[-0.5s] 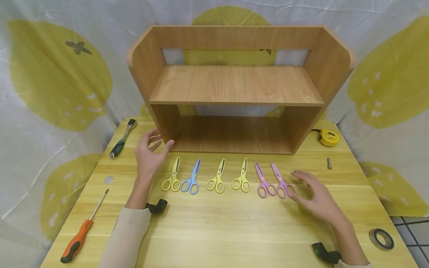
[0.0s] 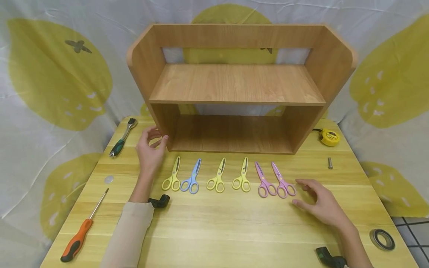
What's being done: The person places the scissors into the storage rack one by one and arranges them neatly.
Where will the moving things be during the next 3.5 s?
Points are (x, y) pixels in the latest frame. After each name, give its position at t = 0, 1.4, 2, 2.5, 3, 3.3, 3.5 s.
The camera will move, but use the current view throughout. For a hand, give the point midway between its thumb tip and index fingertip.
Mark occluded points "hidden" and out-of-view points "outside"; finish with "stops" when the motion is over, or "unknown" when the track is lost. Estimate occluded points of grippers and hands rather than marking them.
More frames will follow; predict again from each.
pink scissors: (282, 182) (284, 183) (287, 173) (274, 161) (253, 115) (226, 99) (214, 90)
right hand: (290, 191) (285, 191) (290, 181) (278, 171) (256, 127) (226, 109) (211, 99)

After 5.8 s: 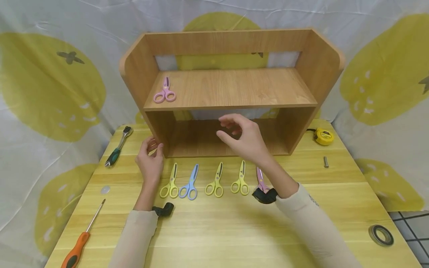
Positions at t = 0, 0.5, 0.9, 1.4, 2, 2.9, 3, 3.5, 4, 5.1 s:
pink scissors: (261, 183) (261, 183) (261, 183) (261, 183) (261, 183) (264, 180) (263, 179) (251, 167) (236, 133) (188, 85)
right hand: (214, 127) (251, 163) (260, 177) (261, 188) (260, 195) (264, 188) (264, 186) (253, 175) (239, 144) (184, 88)

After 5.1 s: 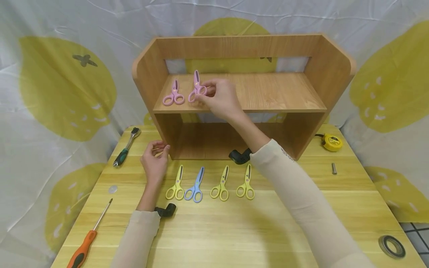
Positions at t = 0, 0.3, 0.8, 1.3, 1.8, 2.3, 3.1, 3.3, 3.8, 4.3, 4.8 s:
right hand: (193, 91) (191, 93) (194, 98) (204, 97) (224, 121) (242, 158) (246, 185) (246, 187) (244, 194) (245, 194) (247, 190)

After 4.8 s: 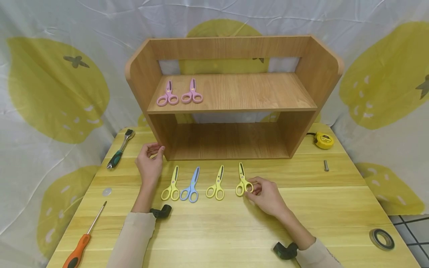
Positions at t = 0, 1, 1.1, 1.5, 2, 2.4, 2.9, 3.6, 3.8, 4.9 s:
yellow scissors: (243, 181) (243, 152) (243, 144) (236, 107) (223, 86) (216, 89) stops
right hand: (242, 189) (245, 166) (245, 158) (237, 120) (221, 93) (213, 92) (212, 95) (226, 102) (230, 111) (223, 175)

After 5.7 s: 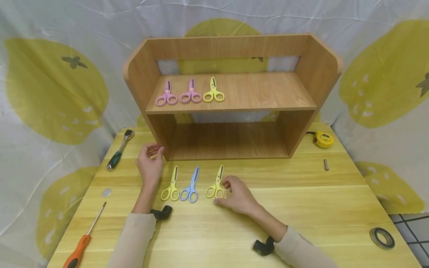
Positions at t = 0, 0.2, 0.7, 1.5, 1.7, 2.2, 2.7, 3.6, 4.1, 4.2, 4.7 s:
yellow scissors: (217, 184) (217, 184) (218, 183) (222, 179) (222, 175) (227, 164) (240, 130) (238, 85) (236, 90) stops
right hand: (213, 194) (213, 194) (216, 192) (221, 186) (222, 184) (228, 175) (241, 142) (236, 90) (234, 95) (234, 97) (238, 94)

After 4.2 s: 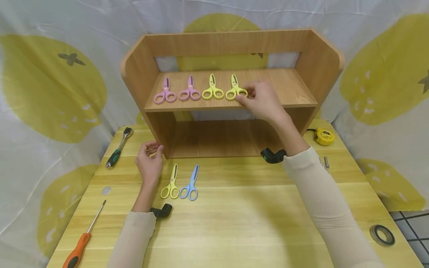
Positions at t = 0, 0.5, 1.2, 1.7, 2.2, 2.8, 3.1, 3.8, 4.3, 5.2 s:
blue scissors: (192, 184) (192, 184) (192, 184) (192, 184) (192, 184) (192, 184) (192, 184) (193, 183) (200, 179) (229, 139)
right hand: (234, 94) (238, 91) (233, 134) (212, 165) (197, 180) (189, 191) (188, 194) (191, 192) (198, 184) (231, 149)

